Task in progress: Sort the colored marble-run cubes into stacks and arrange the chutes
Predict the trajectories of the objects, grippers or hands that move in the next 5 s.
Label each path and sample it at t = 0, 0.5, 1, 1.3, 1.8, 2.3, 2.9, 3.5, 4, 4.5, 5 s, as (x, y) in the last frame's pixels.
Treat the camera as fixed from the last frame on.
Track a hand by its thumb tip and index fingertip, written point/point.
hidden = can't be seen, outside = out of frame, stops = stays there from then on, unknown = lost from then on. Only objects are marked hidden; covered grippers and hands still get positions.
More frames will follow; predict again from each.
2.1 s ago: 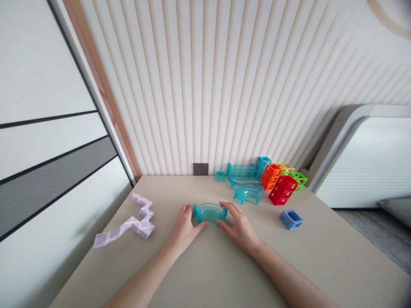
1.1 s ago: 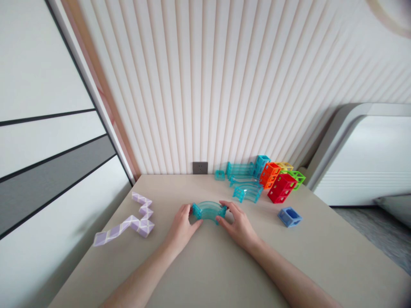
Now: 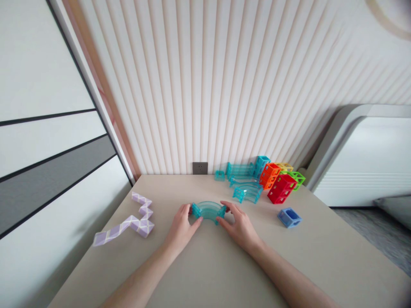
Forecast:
translucent teal curved chute: (209, 210) (209, 211) (209, 210) (210, 211) (239, 210) (256, 212) stops
lilac and white snake puzzle: (136, 223) (136, 223) (136, 223) (136, 223) (136, 223) (136, 223) (136, 223) (136, 223) (147, 218) (168, 211) (177, 208)
left hand: (199, 216)/(196, 210) (198, 219)/(195, 207) (197, 219)/(195, 209) (198, 219)/(196, 210) (227, 219)/(224, 211) (244, 219)/(241, 211) (243, 217)/(240, 208) (185, 208)/(186, 204) (150, 213)/(146, 211) (167, 209)/(165, 208) (175, 206)/(174, 210)
right hand: (220, 217)/(220, 203) (218, 220)/(222, 198) (219, 220)/(224, 196) (220, 220)/(224, 197) (249, 220)/(256, 199) (268, 221)/(273, 202) (267, 218)/(274, 204) (249, 232)/(245, 213) (211, 233)/(205, 223) (216, 180)/(215, 172) (199, 187)/(199, 185)

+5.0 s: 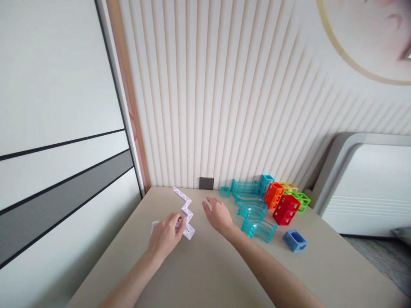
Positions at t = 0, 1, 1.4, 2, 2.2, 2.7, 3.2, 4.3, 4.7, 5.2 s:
lilac and white snake puzzle: (184, 222) (223, 214) (220, 210) (228, 217) (229, 218) (232, 215) (228, 213) (236, 227) (240, 238) (236, 247)
left hand: (183, 219)/(182, 223) (199, 219)/(200, 212) (199, 220)/(200, 217) (199, 223)/(205, 221) (202, 224)/(208, 223) (195, 215)/(191, 198) (202, 222)/(206, 220) (212, 226)/(210, 220) (211, 227)/(210, 217) (198, 218)/(214, 220)
right hand: (205, 202)/(205, 200) (222, 218)/(221, 226) (228, 207)/(222, 215) (227, 219)/(222, 217) (227, 221)/(222, 219) (230, 220)/(222, 217) (229, 217)/(220, 216) (214, 229)/(217, 222) (214, 230)/(218, 219) (219, 229)/(216, 220)

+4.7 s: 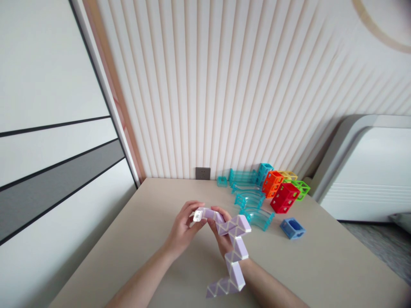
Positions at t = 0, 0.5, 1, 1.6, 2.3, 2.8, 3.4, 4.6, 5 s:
lilac and white snake puzzle: (235, 228) (231, 236) (232, 232) (239, 196) (231, 209) (224, 215) (218, 214) (216, 217) (218, 226)
left hand: (204, 217)/(204, 207) (189, 208)/(208, 210) (198, 215)/(207, 205) (197, 225)/(211, 213) (203, 220)/(202, 211) (192, 212)/(199, 219) (196, 210)/(203, 213) (202, 212)/(204, 213) (199, 217)/(200, 210)
right hand: (209, 220)/(213, 209) (213, 219)/(210, 210) (212, 217)/(212, 209) (221, 211)/(219, 215) (214, 221)/(209, 213) (208, 231)/(204, 217) (200, 231)/(198, 223) (214, 212)/(217, 215) (216, 211)/(214, 224)

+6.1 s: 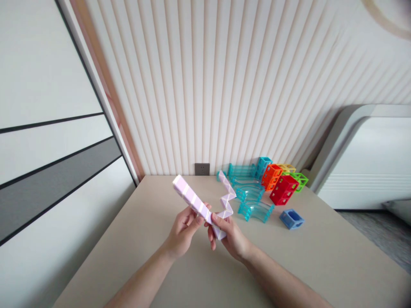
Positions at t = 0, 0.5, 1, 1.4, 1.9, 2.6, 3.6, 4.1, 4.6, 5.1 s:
lilac and white snake puzzle: (218, 228) (214, 223) (212, 222) (211, 220) (214, 218) (208, 205) (207, 209) (207, 209) (206, 210) (205, 213)
left hand: (203, 217)/(207, 210) (206, 214)/(201, 204) (214, 220)/(213, 215) (210, 219)/(210, 211) (215, 227)/(213, 209) (202, 210)/(203, 204) (205, 212)/(203, 206) (206, 212)/(207, 208) stops
right hand: (212, 214)/(208, 229) (214, 206)/(211, 228) (211, 214)/(211, 225) (211, 210)/(208, 216) (218, 207)/(215, 214) (213, 215)/(214, 206) (210, 225)/(210, 214) (213, 224)/(212, 215) (212, 223)/(211, 211) (217, 210)/(216, 206)

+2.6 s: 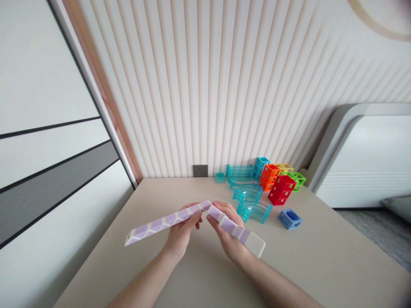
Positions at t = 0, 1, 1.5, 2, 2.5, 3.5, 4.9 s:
lilac and white snake puzzle: (205, 207) (204, 210) (204, 211) (203, 212) (202, 215) (201, 215) (196, 212)
left hand: (200, 212)/(200, 206) (202, 214)/(201, 208) (203, 214)/(205, 210) (203, 214)/(205, 212) (203, 215)/(207, 212) (208, 216)/(207, 218) (198, 214)/(195, 208)
right hand: (210, 217)/(211, 208) (207, 227)/(207, 215) (210, 226)/(209, 217) (209, 224)/(208, 213) (214, 211)/(214, 207) (213, 212)/(213, 210) (212, 216)/(208, 208)

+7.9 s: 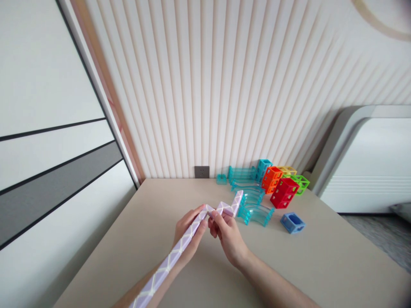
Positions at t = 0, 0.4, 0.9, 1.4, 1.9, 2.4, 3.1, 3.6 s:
lilac and white snake puzzle: (200, 217) (200, 218) (190, 215) (191, 214) (191, 212) (191, 214) (242, 264) (236, 252)
left hand: (205, 220)/(205, 207) (204, 219)/(205, 209) (190, 210)/(189, 231) (205, 218)/(204, 214) (204, 216)/(203, 215) (207, 222)/(206, 219) (253, 270)/(243, 256) unknown
right hand: (213, 209)/(210, 226) (212, 211)/(213, 226) (208, 221)/(204, 216) (206, 221)/(201, 229) (213, 213)/(213, 208) (211, 217)/(211, 208) (261, 250)/(256, 243) (278, 269)/(273, 258)

